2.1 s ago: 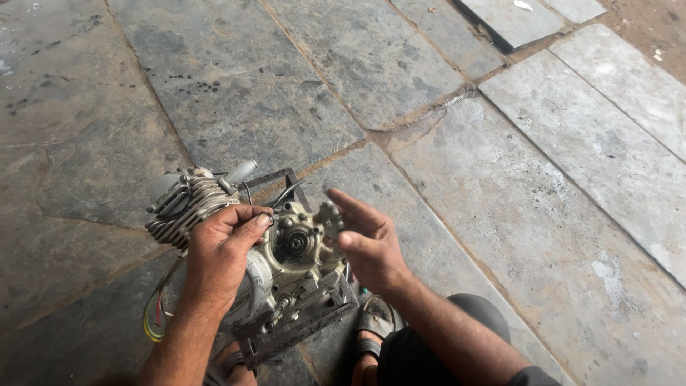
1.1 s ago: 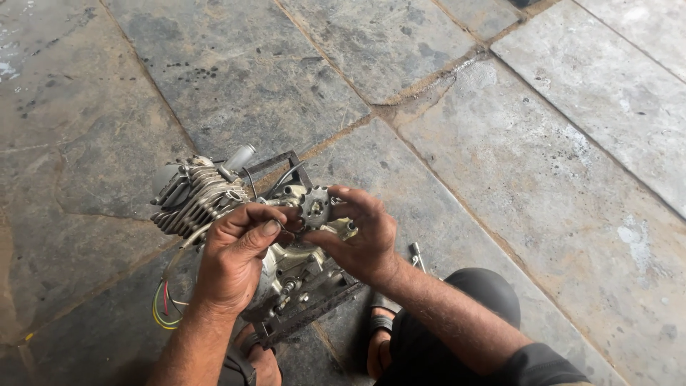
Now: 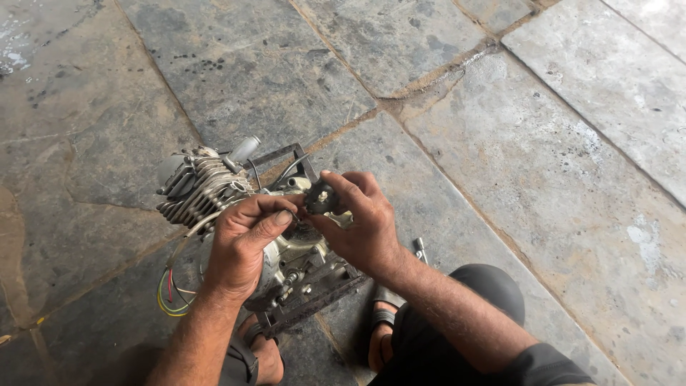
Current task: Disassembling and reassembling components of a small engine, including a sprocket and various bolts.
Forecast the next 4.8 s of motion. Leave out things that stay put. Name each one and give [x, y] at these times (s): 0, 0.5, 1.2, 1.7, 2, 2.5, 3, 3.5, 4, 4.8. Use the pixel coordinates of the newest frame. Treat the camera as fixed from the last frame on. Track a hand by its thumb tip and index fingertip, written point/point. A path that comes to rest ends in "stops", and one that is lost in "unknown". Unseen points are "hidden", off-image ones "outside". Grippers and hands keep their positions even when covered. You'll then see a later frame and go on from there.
small metal sprocket: [322, 197] [318, 195] [320, 198] [311, 203] [312, 199] [306, 204] [306, 196] [315, 194] [316, 196] [328, 189]
small metal circlip: [297, 218] [302, 211] [298, 218] [290, 211] hidden hidden hidden [297, 194] [282, 185] [273, 176]
left hand: [285, 217]/[291, 211] [289, 214]/[295, 208] [288, 217]/[295, 211] [281, 207]/[289, 200] [283, 209]/[292, 202] [277, 212]/[285, 204] [279, 206]/[287, 198] [289, 193]/[295, 187] [278, 183]/[283, 177] [266, 178]/[271, 173]
right hand: [310, 218]/[323, 173] [314, 224]/[324, 173] [306, 223]/[334, 177] [299, 231]/[312, 184] [306, 225]/[315, 185] [308, 231]/[313, 186] [307, 226]/[314, 180] [310, 221]/[327, 175] [308, 223]/[327, 179] [318, 214]/[336, 178]

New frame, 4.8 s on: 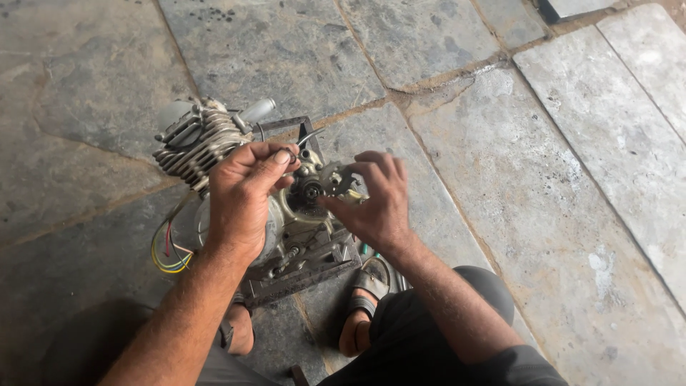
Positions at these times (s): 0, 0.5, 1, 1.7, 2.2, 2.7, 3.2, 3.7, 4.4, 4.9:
small metal sprocket: [336, 179] [316, 192] [316, 191] [317, 191] [318, 192] [314, 192] [315, 192] stops
right hand: [320, 202]/[346, 169] [316, 215]/[328, 181] [317, 215]/[329, 179] [328, 214]/[320, 175] [328, 215]/[321, 174] [332, 213]/[310, 173] [328, 208]/[305, 173] [324, 214]/[310, 175] [320, 216]/[319, 173] [316, 209]/[324, 177]

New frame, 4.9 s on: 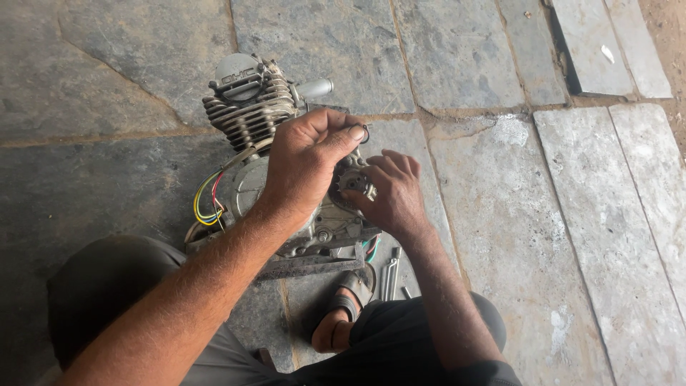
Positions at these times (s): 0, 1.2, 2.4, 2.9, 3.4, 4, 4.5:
left hand: [360, 133]/[364, 133] [348, 167]/[346, 165] [347, 173]/[343, 163] [343, 178]/[342, 172] [341, 190]/[342, 177] [352, 188]/[350, 178] [347, 182]/[347, 174]
right hand: [346, 199]/[363, 170] [399, 209]/[404, 169] [392, 210]/[396, 170] [397, 208]/[404, 167] [394, 207]/[405, 166] [392, 211]/[398, 167] [393, 212]/[399, 169]

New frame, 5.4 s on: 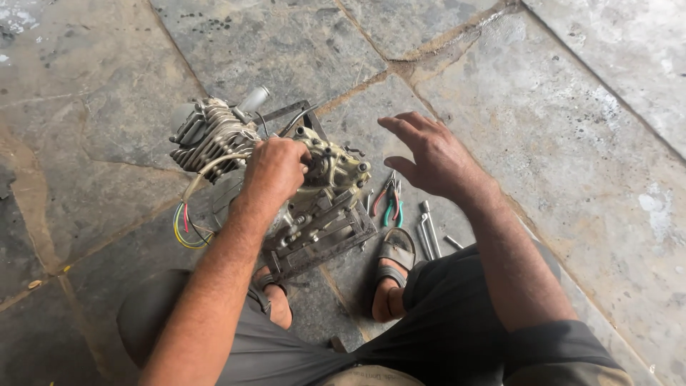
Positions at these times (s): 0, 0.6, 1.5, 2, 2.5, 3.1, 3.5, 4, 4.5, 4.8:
red-handled circlip pliers: [388, 190] [388, 190] [388, 190] [383, 161] [378, 152] [339, 134] [265, 171] [257, 177] [251, 189] [253, 185]
left hand: [305, 168]/[303, 161] [310, 175]/[308, 169] [306, 165]/[309, 161] [302, 168]/[307, 168] [297, 166]/[308, 167] [308, 161]/[314, 166] [312, 154]/[316, 151] [314, 157]/[316, 151] [317, 159]/[317, 150] [319, 156]/[323, 146]
right hand: [385, 165]/[380, 123] [369, 169]/[360, 128] [436, 214]/[422, 195] [393, 217]/[382, 206] [403, 194]/[403, 167] [398, 97]/outside [321, 133]/[327, 60] [321, 140]/[329, 78] [317, 154]/[324, 95] [310, 155]/[311, 88]

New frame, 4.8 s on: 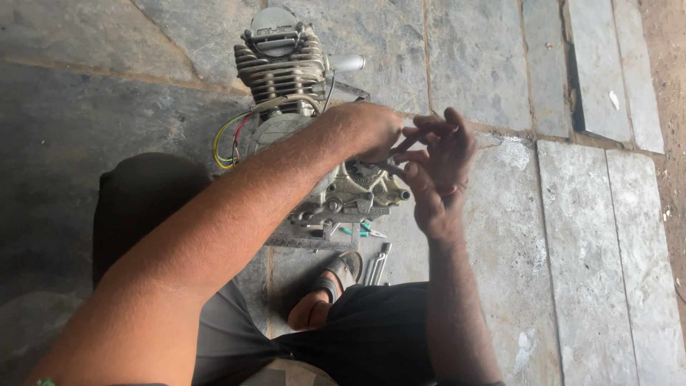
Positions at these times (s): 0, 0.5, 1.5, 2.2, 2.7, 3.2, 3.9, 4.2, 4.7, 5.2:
red-handled circlip pliers: [397, 159] [395, 153] [389, 154] [380, 150] [378, 152] [374, 153] [368, 150] [387, 150] [494, 168] [520, 185]
left hand: [366, 157]/[371, 150] [363, 154]/[375, 149] [363, 150]/[376, 147] [352, 144]/[370, 139] [353, 143]/[364, 140] [353, 142]/[366, 136] [348, 134]/[351, 125] [345, 132]/[349, 126] [348, 124]/[345, 137] [342, 138]/[348, 136]
right hand: [411, 162]/[454, 111] [405, 154]/[449, 93] [418, 139]/[464, 82] [435, 115]/[445, 75] [429, 122]/[447, 80] [401, 126]/[434, 94] [410, 120]/[439, 101] [437, 125]/[499, 88] [568, 166]/[587, 137] [567, 185]/[599, 168]

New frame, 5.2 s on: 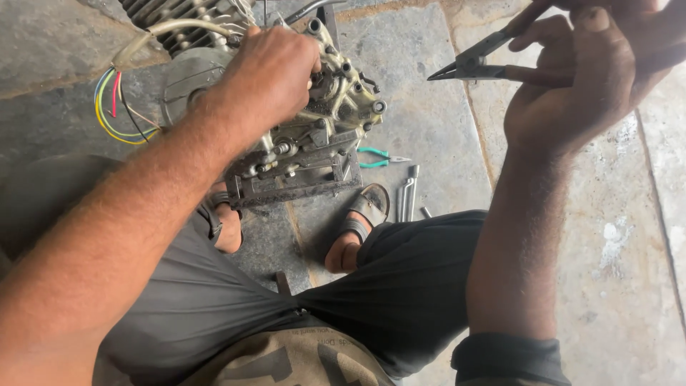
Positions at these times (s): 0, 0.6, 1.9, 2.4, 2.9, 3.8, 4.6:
red-handled circlip pliers: [482, 63] [545, 83] [461, 213] [445, 195] stops
green-handled needle-nose pliers: [383, 159] [383, 159] [383, 159] [383, 159] [380, 145] [364, 62] [296, 72]
left hand: [299, 82]/[305, 77] [310, 77]/[310, 77] [302, 109]/[303, 96] [313, 96]/[307, 96] [292, 81]/[292, 91] [324, 80]/[321, 86] [321, 80]/[317, 78]
right hand: [595, 27]/outside [638, 62]/[621, 41] [484, 202]/[475, 209] [408, 176]/[427, 154] [385, 173]/[382, 173] [440, 7]/outside [341, 42]/outside

